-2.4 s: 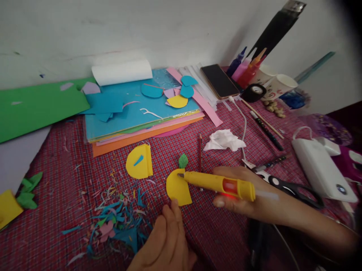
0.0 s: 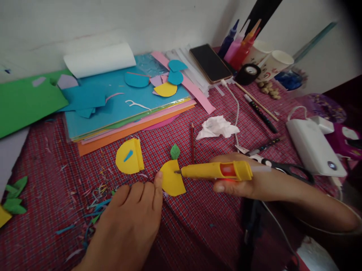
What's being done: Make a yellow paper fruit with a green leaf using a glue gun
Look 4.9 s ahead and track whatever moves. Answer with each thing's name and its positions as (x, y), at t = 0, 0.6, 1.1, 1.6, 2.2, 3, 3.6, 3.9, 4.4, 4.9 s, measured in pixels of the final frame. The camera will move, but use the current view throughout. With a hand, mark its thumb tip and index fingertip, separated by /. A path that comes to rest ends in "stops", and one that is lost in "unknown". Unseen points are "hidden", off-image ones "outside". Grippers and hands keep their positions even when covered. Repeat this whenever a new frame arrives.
yellow hot glue gun: (218, 171) (211, 169) (211, 183) (215, 171) (224, 178) (247, 144) (243, 146) (242, 146) stops
yellow paper half-round piece: (128, 157) (128, 157) (128, 157) (128, 157) (128, 157) (128, 157) (129, 157) (130, 157) (104, 144) hidden
left hand: (143, 202)/(160, 179) (145, 201)/(160, 180) (145, 200)/(161, 177) (143, 201)/(161, 179) (139, 199)/(160, 178) (125, 170)/(134, 149) (131, 171)/(136, 153) (123, 164)/(126, 170) (97, 146)/(98, 149) unknown
right hand: (209, 187)/(220, 183) (200, 187)/(213, 183) (202, 203)/(219, 193) (204, 188)/(219, 183) (217, 196)/(229, 191) (255, 146)/(230, 164) (245, 150)/(222, 166) (245, 152)/(224, 169) (242, 153)/(219, 171) (247, 155)/(221, 174)

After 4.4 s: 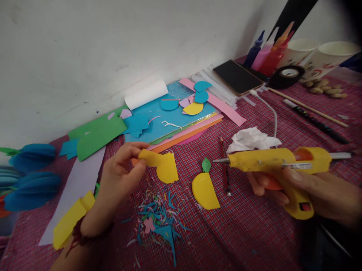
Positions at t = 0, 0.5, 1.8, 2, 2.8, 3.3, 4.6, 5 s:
yellow paper half-round piece: (150, 157) hidden (204, 196) (203, 193) (204, 192) stops
right hand: (283, 172)/(258, 188) (289, 174)/(260, 192) (287, 179)/(257, 194) (289, 182)/(254, 192) (287, 181)/(257, 191) (287, 179)/(256, 190) (285, 181)/(255, 192) (282, 180)/(255, 191)

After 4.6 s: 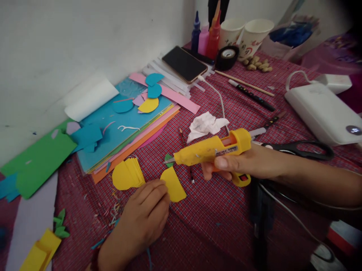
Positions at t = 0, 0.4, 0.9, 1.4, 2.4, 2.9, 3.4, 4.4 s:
yellow hot glue gun: (216, 149) (219, 149) (219, 150) (217, 151) (210, 166) (207, 168) (202, 176) (201, 176)
yellow paper half-round piece: (126, 175) (126, 175) (128, 175) (121, 177) (123, 173) (127, 170) (130, 170) (135, 170)
left hand: (165, 200)/(172, 199) (181, 218)/(177, 207) (129, 190)/(131, 171) (122, 185)/(127, 173) (112, 192)/(110, 179) (120, 189)/(125, 181) unknown
right hand: (212, 165)/(206, 176) (213, 164)/(206, 175) (214, 163)/(210, 178) (212, 164)/(208, 177) (200, 185)/(207, 183) (197, 185)/(209, 181) (193, 194)/(210, 186) (190, 194)/(208, 186)

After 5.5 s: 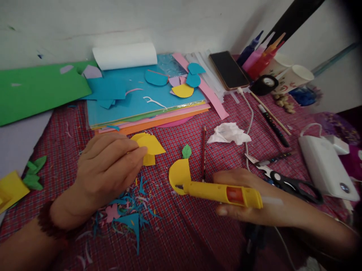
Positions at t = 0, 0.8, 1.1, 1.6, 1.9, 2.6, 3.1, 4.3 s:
yellow hot glue gun: (225, 193) (234, 188) (231, 176) (235, 182) (222, 181) (222, 186) (216, 183) (247, 148)
left hand: (141, 154)/(144, 155) (138, 156)/(147, 156) (139, 156)/(146, 157) (136, 160)/(147, 157) (138, 155)/(146, 155) (137, 154)/(146, 155) (140, 155)/(147, 155) unknown
right hand: (212, 214)/(230, 203) (225, 207)/(240, 200) (220, 189)/(235, 189) (226, 197)/(236, 197) (211, 196)/(229, 195) (212, 201)/(228, 199) (207, 196)/(222, 196) (242, 153)/(233, 174)

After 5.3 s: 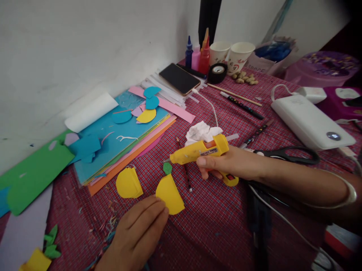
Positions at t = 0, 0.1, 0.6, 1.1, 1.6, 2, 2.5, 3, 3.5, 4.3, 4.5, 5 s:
yellow hot glue gun: (203, 151) (203, 151) (202, 151) (203, 150) (204, 150) (203, 150) (203, 152) (203, 153) (205, 154) (208, 155) (210, 156) (209, 160)
left hand: (152, 224)/(168, 214) (153, 223)/(168, 214) (160, 210)/(168, 211) (160, 211)/(168, 209) (162, 210)/(169, 209) (162, 212)/(170, 210) (162, 210)/(171, 209) (169, 214)/(174, 211) (188, 202)/(178, 180) (141, 201)/(141, 188) (131, 194)/(127, 179) (133, 191)/(131, 183)
right hand: (192, 165)/(205, 176) (192, 165)/(205, 176) (191, 166)/(205, 175) (192, 168)/(204, 175) (192, 168)/(205, 175) (193, 168)/(204, 175) (193, 168)/(204, 175) (194, 170)/(204, 177) (197, 174)/(195, 175) (199, 176)/(209, 182) (199, 175)/(208, 180) (199, 179)/(208, 182)

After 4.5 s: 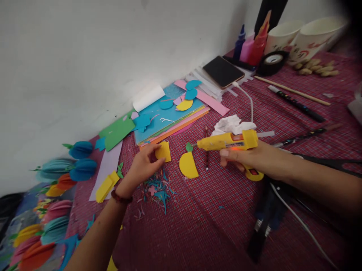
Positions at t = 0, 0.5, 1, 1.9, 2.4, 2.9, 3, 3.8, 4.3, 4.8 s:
yellow hot glue gun: (230, 142) (227, 144) (226, 146) (224, 157) (214, 148) (220, 142) (219, 142) (218, 137) (219, 136) (220, 134)
yellow paper fruit with green leaf: (188, 165) (188, 165) (188, 165) (188, 165) (188, 165) (188, 165) (188, 165) (189, 162) (169, 158) (194, 184)
yellow paper half-round piece: (188, 166) (188, 166) (188, 166) (188, 166) (188, 166) (188, 166) (188, 166) (190, 163) (169, 159) (192, 183)
yellow paper half-round piece: (162, 152) (163, 153) (164, 150) (160, 154) (157, 157) (149, 158) (149, 155) (164, 153) stops
left hand: (162, 158)/(162, 148) (164, 156)/(164, 151) (162, 150)/(162, 147) unknown
right hand: (215, 153)/(224, 162) (214, 155)/(222, 162) (213, 160)/(223, 166) (217, 173)/(209, 168) (205, 162)/(202, 158) (210, 155)/(211, 154) (209, 155)/(211, 154) (211, 148)/(202, 144) (210, 146)/(208, 145) (212, 146)/(206, 142)

